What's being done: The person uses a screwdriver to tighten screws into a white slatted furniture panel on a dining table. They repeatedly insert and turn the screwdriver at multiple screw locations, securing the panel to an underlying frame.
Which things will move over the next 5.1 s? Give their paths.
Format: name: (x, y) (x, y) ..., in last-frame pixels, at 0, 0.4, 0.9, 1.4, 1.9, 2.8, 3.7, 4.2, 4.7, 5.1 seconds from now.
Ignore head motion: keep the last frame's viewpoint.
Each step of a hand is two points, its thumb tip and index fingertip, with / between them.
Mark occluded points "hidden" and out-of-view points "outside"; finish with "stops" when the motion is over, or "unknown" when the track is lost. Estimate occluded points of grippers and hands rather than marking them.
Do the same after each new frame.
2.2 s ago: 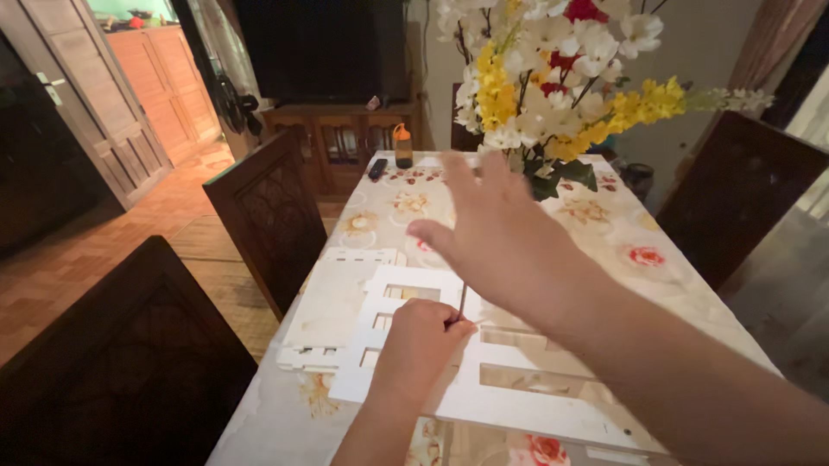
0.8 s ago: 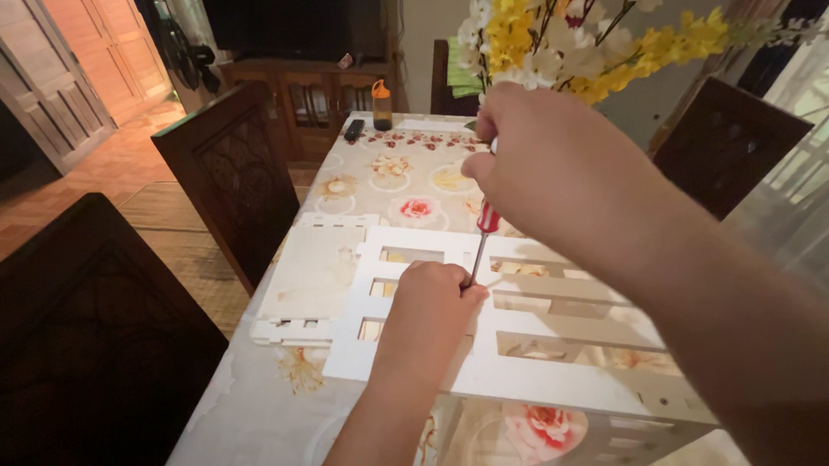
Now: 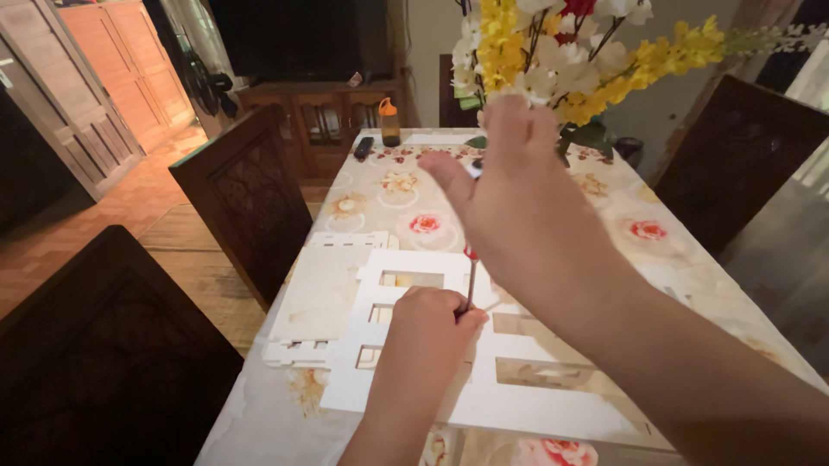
screwdriver with American flag handle: (471, 254) (483, 244) (483, 233) (484, 225) (484, 240) (468, 256) (484, 225) (491, 252) (504, 242) (489, 244)
right hand: (433, 160)/(494, 123) (487, 195)/(473, 164) (447, 168)/(505, 113) (499, 139)/(483, 126) (481, 118)/(472, 158) (475, 221)/(454, 227) (477, 173)/(485, 154) (444, 215)/(451, 152) (482, 182)/(520, 134) (499, 213)/(465, 203)

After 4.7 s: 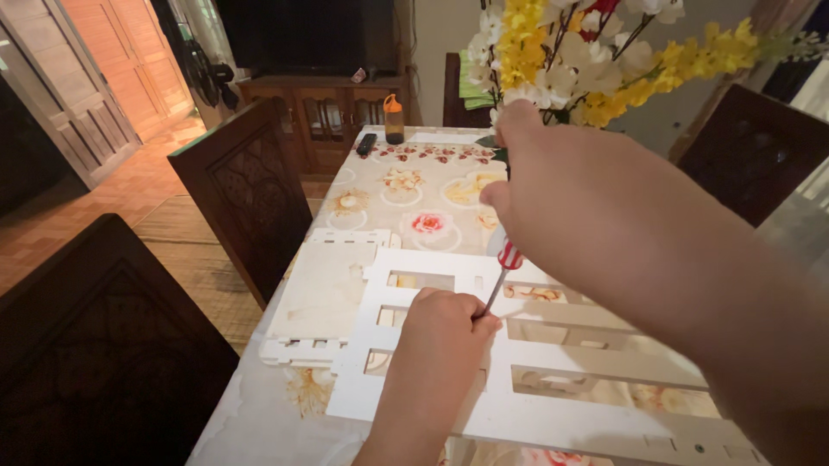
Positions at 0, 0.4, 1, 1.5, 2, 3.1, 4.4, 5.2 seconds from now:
screwdriver with American flag handle: (510, 255) (494, 257) (493, 247) (482, 285) (483, 266) (493, 261) (478, 240) (498, 248)
right hand: (490, 195)/(528, 146) (506, 227)/(471, 215) (474, 183)/(501, 172) (510, 252)/(454, 232) (470, 218)/(522, 215) (451, 185)/(532, 142) (455, 171)/(488, 126) (528, 146)/(504, 168)

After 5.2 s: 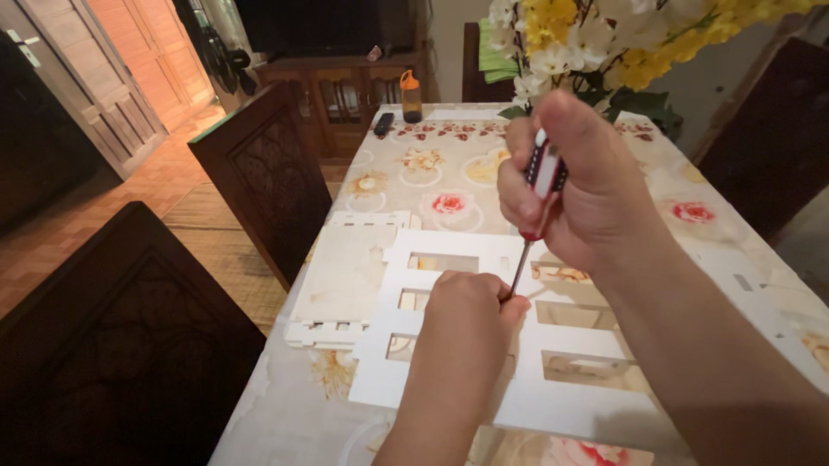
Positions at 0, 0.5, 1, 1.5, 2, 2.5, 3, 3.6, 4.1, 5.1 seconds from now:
screwdriver with American flag handle: (534, 220) (518, 234) (505, 219) (533, 203) (512, 218) (537, 198) (518, 207) (528, 210) (541, 203) (523, 206)
right hand: (575, 101)/(544, 128) (508, 138)/(493, 169) (516, 143)/(488, 153) (527, 174)/(538, 147) (558, 143)/(492, 169) (508, 166)/(541, 155) (567, 137)/(502, 141) (546, 146)/(544, 153) (604, 140)/(563, 145) (553, 148)/(538, 141)

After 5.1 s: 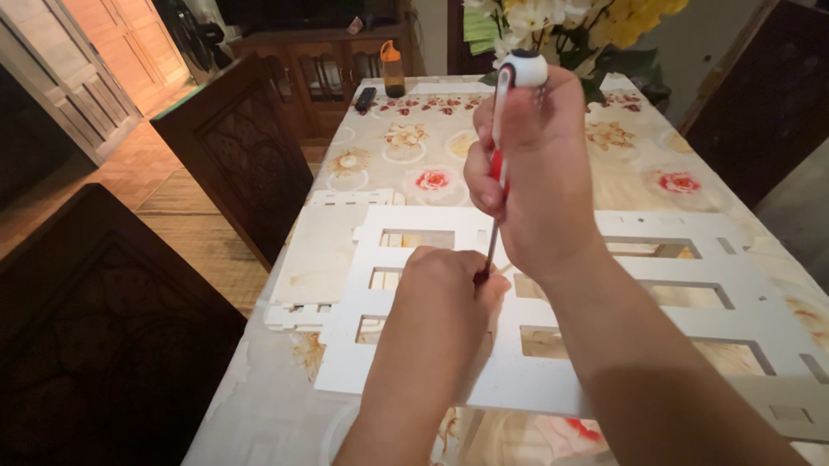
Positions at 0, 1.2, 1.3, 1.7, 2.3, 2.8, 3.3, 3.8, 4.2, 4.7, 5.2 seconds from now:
screwdriver with American flag handle: (499, 171) (500, 167) (498, 163) (522, 146) (498, 166) (493, 177) (510, 166) (515, 163) (517, 168) (509, 174) (513, 184)
left hand: (502, 283)/(484, 287) (496, 273)/(490, 277) (495, 275)/(491, 274) (495, 277)/(489, 269) (493, 274)/(485, 268) (494, 274)/(482, 276) stops
right hand: (527, 100)/(514, 98) (544, 84)/(489, 85) (554, 72)/(499, 71) (488, 110)/(540, 94) (564, 74)/(481, 94) (474, 115)/(518, 101) (543, 79)/(539, 36) (523, 85)/(567, 29) (554, 81)/(557, 50) (510, 92)/(547, 52) (511, 119)/(563, 74)

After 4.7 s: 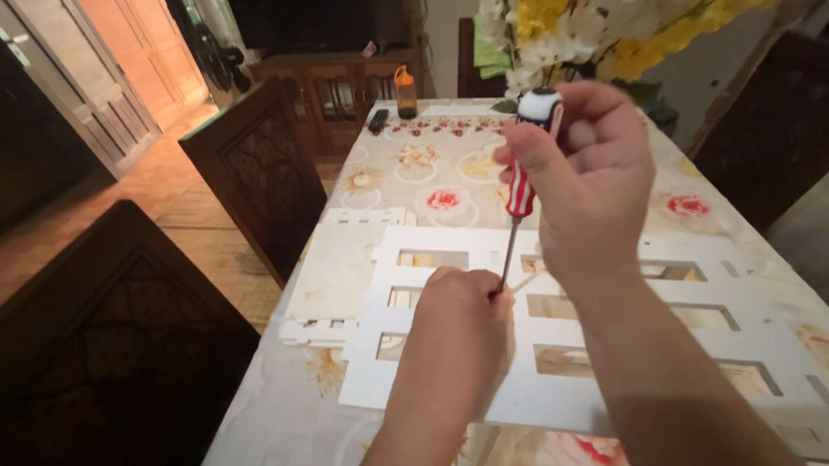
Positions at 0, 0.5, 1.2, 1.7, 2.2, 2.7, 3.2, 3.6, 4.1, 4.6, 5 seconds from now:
screwdriver with American flag handle: (521, 197) (525, 207) (513, 208) (514, 205) (501, 209) (514, 209) (509, 205) (510, 210) (506, 207) (500, 204) (516, 208)
right hand: (521, 122)/(556, 85) (523, 147)/(571, 106) (565, 128)/(503, 132) (495, 159)/(535, 139) (544, 136)/(484, 148) (487, 171)/(529, 143) (561, 125)/(481, 139) (491, 159)/(529, 145) (566, 135)/(515, 130) (521, 140)/(496, 145) (512, 151)/(526, 140)

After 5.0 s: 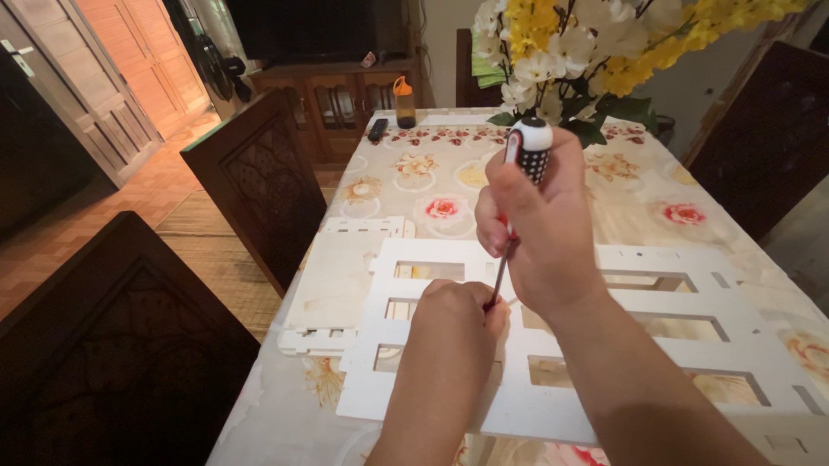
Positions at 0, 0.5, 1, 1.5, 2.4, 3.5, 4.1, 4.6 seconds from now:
screwdriver with American flag handle: (514, 223) (487, 227) (510, 223) (526, 215) (506, 223) (507, 234) (488, 266) (489, 238)
left hand: (506, 305)/(492, 305) (508, 307)/(496, 311) (501, 307)/(489, 306) (500, 305)/(490, 303) (492, 302)/(482, 306) (492, 303)/(481, 303) (492, 305)/(476, 307) (493, 309)/(475, 311)
right hand: (509, 169)/(523, 158) (474, 202)/(488, 168) (518, 185)/(513, 169) (537, 155)/(579, 165) (508, 162)/(507, 90) (519, 167)/(536, 132) (438, 172)/(457, 134) (508, 182)/(474, 150)

